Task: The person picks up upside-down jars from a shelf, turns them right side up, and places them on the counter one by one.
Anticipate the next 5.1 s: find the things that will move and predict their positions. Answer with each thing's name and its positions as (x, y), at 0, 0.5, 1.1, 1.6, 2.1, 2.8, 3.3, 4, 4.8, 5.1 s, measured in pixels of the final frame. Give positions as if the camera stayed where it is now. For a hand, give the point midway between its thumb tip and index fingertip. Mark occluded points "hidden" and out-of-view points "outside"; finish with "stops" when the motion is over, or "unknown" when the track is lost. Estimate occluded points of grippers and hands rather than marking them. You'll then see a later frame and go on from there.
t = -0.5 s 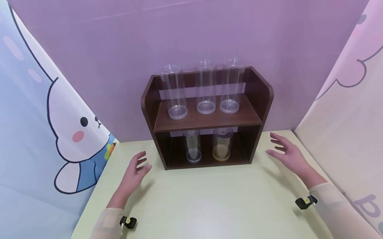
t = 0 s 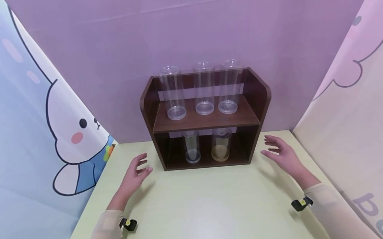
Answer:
left hand: (148, 161) (147, 163) (144, 164) (148, 170) (157, 174) (171, 170) (181, 165) (185, 153) (189, 152) (190, 151)
right hand: (263, 144) (258, 144) (253, 144) stops

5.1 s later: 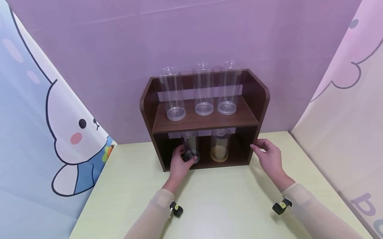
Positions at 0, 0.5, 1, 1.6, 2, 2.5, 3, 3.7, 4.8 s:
clear plastic jar with clear lid: (191, 147) (191, 146) (191, 146) (192, 149) (193, 152) (195, 157) (198, 163) (201, 170) (202, 171)
left hand: (189, 152) (190, 151) (191, 150) (192, 153) (192, 156) (194, 163) (197, 169) (199, 175) (200, 176)
right hand: (252, 144) (251, 144) (251, 144) (251, 144) (252, 144) (251, 144) (251, 144) (251, 144) (219, 157)

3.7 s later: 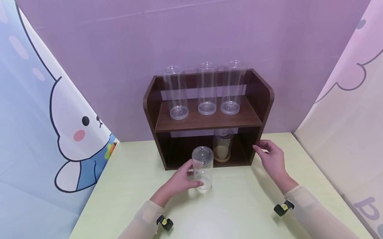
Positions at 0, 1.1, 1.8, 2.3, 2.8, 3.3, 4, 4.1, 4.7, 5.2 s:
clear plastic jar with clear lid: (203, 169) (204, 171) (207, 171) (208, 171) (210, 169) (210, 165) (205, 163) (204, 163) stops
left hand: (201, 175) (202, 176) (205, 176) (206, 177) (207, 175) (202, 175) (191, 170) (189, 169) (185, 163) (184, 160)
right hand: (254, 144) (222, 157) (208, 160) (207, 162) (210, 158) (217, 151) (221, 155) (222, 157) (221, 164) (219, 167)

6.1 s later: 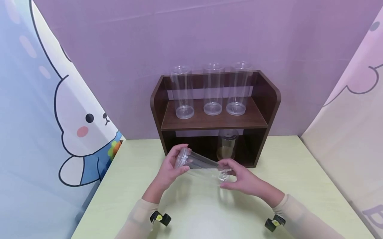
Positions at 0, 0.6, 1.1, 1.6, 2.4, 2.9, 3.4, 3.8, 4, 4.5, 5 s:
clear plastic jar with clear lid: (203, 166) (201, 168) (199, 169) (194, 174) (174, 170) stops
left hand: (188, 157) (188, 156) (190, 155) (188, 158) (174, 157) stops
right hand: (218, 175) (214, 178) (212, 180) (214, 180) (216, 181) (217, 181) stops

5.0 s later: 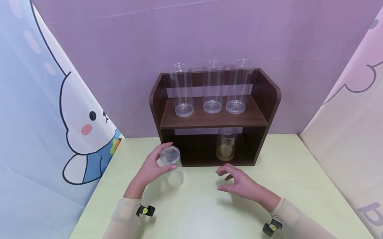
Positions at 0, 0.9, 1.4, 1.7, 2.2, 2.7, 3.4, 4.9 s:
left hand: (173, 155) (155, 138) (157, 131) stops
right hand: (216, 181) (218, 182) (219, 184) (219, 184) (219, 181) (231, 163) (230, 150) (225, 147)

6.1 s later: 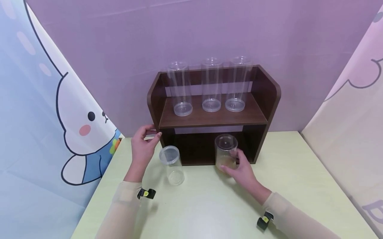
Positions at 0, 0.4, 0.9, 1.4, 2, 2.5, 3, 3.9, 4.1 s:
clear plastic jar with gold lid: (226, 153) (225, 159) (224, 165) (223, 168) (220, 168) (218, 168) (215, 170) stops
left hand: (157, 130) (157, 130) (157, 130) (157, 130) (169, 141) (195, 157) (208, 163) (212, 166) (211, 165)
right hand: (225, 159) (225, 164) (225, 170) (223, 172) (220, 172) (218, 173) (215, 174) (217, 174) (218, 174)

